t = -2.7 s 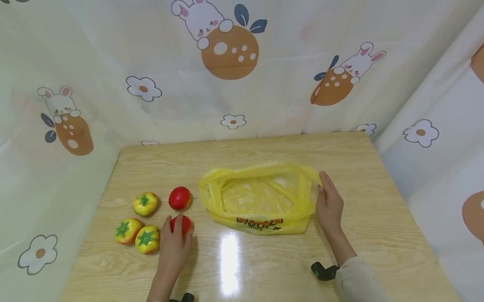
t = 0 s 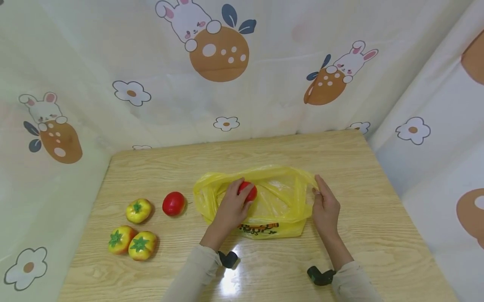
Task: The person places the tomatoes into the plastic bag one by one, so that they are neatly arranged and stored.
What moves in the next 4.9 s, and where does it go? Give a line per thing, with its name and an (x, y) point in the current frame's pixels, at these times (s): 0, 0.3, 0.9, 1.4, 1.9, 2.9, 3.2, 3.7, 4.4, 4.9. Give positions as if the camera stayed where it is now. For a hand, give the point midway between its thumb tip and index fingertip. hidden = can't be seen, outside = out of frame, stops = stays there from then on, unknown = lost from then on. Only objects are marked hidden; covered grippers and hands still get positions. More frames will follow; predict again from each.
red tomato: (246, 192) (244, 197) (238, 199) stops
yellow-red tomato with green stem: (143, 245) (143, 245) (143, 245) (143, 245) (142, 242) (147, 215) (162, 197) (191, 180) (234, 178) (261, 188)
left hand: (260, 192) (259, 196) (226, 205) (165, 223) (158, 230) (163, 207) (178, 190) (207, 175) (250, 174) (277, 187)

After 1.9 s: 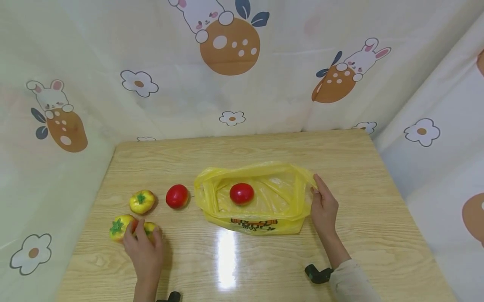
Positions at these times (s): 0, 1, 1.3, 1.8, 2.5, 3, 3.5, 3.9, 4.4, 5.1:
yellow-red tomato with green stem: (146, 233) (151, 207) (166, 190) (196, 173) (240, 173) (266, 184) (275, 189) (274, 194) (270, 198) (266, 202)
left hand: (161, 223) (166, 200) (183, 183) (212, 169) (255, 170) (281, 184) (291, 190) (289, 196) (287, 202) (257, 199)

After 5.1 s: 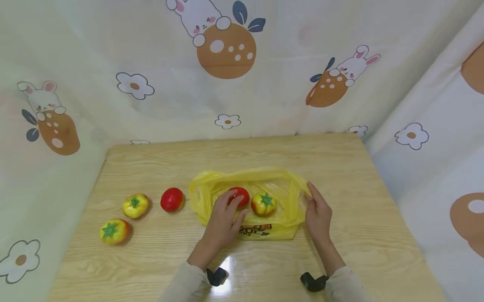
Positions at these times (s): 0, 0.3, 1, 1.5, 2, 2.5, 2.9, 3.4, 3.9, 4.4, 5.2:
yellow-red tomato with green stem: (116, 232) (116, 232) (116, 232) (115, 230) (108, 230) (107, 225) (105, 212) (110, 201) (108, 195) (123, 186) (160, 174)
left hand: (253, 202) (235, 196) (166, 201) (140, 217) (126, 219) (123, 214) (123, 201) (126, 191) (126, 185) (142, 177) (180, 170)

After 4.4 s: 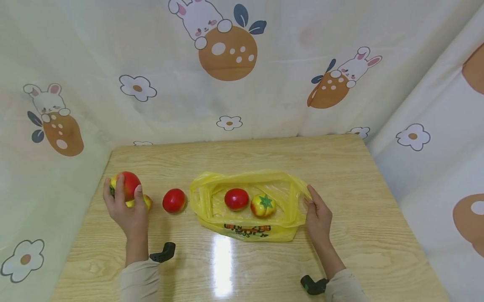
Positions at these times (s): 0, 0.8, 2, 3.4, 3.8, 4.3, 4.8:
yellow-red tomato with green stem: (125, 186) (161, 175) (230, 189) (250, 207) stops
left hand: (144, 178) (181, 171) (248, 192) (267, 207) (267, 210) (238, 189) (165, 182)

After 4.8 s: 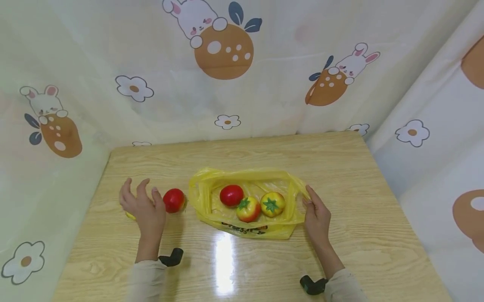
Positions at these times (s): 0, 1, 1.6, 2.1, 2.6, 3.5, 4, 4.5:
yellow-red tomato with green stem: (134, 210) (138, 206) (141, 207) (133, 201) (134, 187) (178, 177) (201, 180) (217, 185)
left hand: (163, 183) (144, 194) (156, 198) (149, 193) (149, 179) (194, 173) (217, 178) (234, 184)

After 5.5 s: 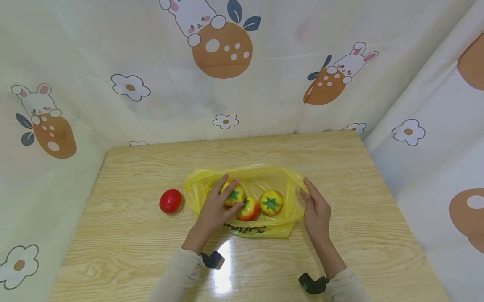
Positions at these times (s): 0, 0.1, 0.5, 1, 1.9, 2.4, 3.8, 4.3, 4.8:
yellow-red tomato with green stem: (232, 194) (236, 197) (230, 204) (226, 205) stops
red tomato: (171, 201) (171, 201) (171, 201) (171, 201) (171, 201) (172, 200) (177, 185) (210, 178) (230, 183)
left hand: (248, 191) (250, 192) (250, 195) (246, 199) (187, 184) (185, 192) (192, 181) (223, 176) (243, 182)

